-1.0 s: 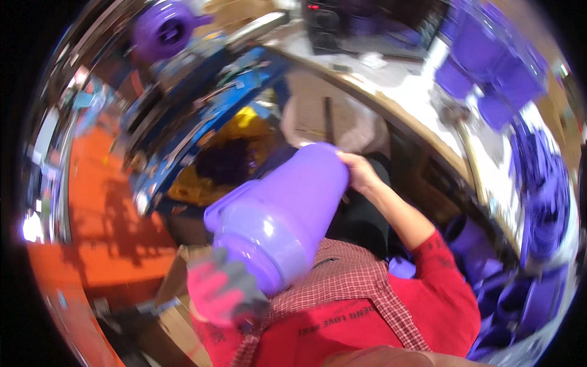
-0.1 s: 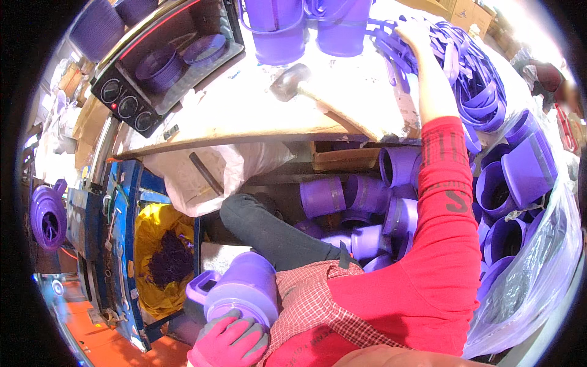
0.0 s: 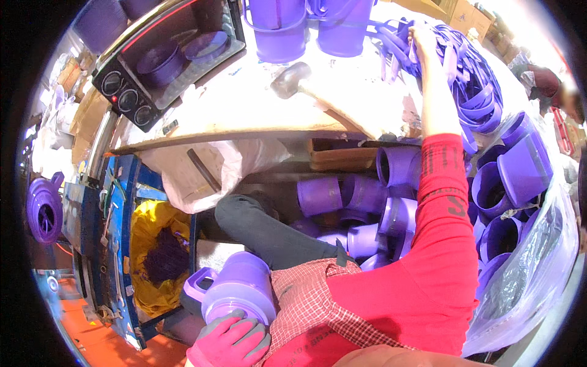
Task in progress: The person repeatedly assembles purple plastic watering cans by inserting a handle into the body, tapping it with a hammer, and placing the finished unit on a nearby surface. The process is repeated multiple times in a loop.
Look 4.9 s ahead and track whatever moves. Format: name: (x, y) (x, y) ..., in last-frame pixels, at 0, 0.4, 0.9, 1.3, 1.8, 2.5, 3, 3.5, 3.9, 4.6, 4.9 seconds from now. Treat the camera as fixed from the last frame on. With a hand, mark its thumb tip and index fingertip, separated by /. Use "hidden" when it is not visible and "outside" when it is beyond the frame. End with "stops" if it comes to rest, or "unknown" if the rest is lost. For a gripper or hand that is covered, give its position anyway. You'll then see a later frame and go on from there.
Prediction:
purple plastic jug body: (237, 294) (238, 308) (245, 312) (258, 285) (255, 290) (254, 46) (372, 24) (359, 34) stops
purple curved handle: (408, 50) (312, 140) (181, 251) (180, 259) (174, 257) (242, 59) (355, 32) (352, 48) stops
purple plastic jug body: hidden hidden hidden hidden hidden hidden hidden (180, 293) (120, 173) (46, 223) (50, 232)
purple plastic jug body: (44, 209) (44, 209) (44, 209) (44, 209) (44, 209) (44, 209) (44, 209) (44, 209) (39, 213) (201, 320) (206, 322)
left hand: (257, 349)/(263, 341) (183, 320)/(183, 293) (201, 316)/(196, 299) (219, 305)/(207, 287) (208, 297)/(195, 283) (246, 357)/(242, 359) (212, 344)/(205, 343) (184, 329)/(172, 316) (60, 215)/(48, 192) (221, 337)/(188, 331) (228, 336)/(196, 334)
right hand: (406, 27)/(408, 29) (293, 98)/(287, 94) (220, 263)/(215, 267) (227, 244)/(222, 243) (222, 255)/(206, 232) outside (362, 12)/(386, 9) (212, 274)/(161, 246) (175, 174)/(147, 157) (57, 213)/(44, 185) (51, 229)/(47, 179)

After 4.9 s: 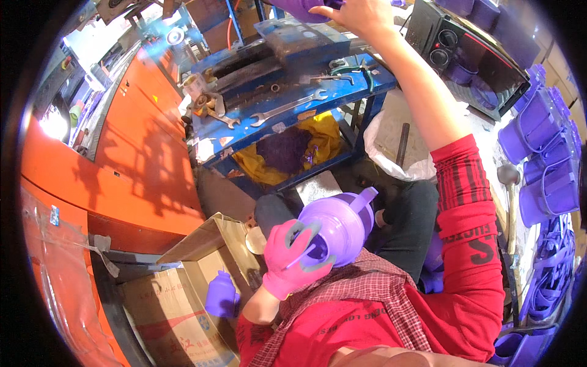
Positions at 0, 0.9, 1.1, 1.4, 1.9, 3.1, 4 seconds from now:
purple plastic jug body: (335, 229) (327, 213) (333, 209) (333, 209) (337, 211) (335, 220) (327, 201)
dark metal pipe: (403, 145) (407, 145) (429, 153) (347, 194) (354, 180) (340, 195) (405, 171)
left hand: (328, 257)/(317, 226) (335, 225)/(318, 203) (341, 217)/(320, 199) (346, 217)/(323, 196) (347, 220)/(329, 201) (343, 223)/(331, 207) (340, 213)/(337, 192)
right hand: (313, 8)/outside (404, 143)/(411, 136) (427, 147)/(428, 146) (344, 185)/(351, 189) (340, 167)/(346, 176) (331, 185)/(338, 189) (390, 167)/(395, 163)

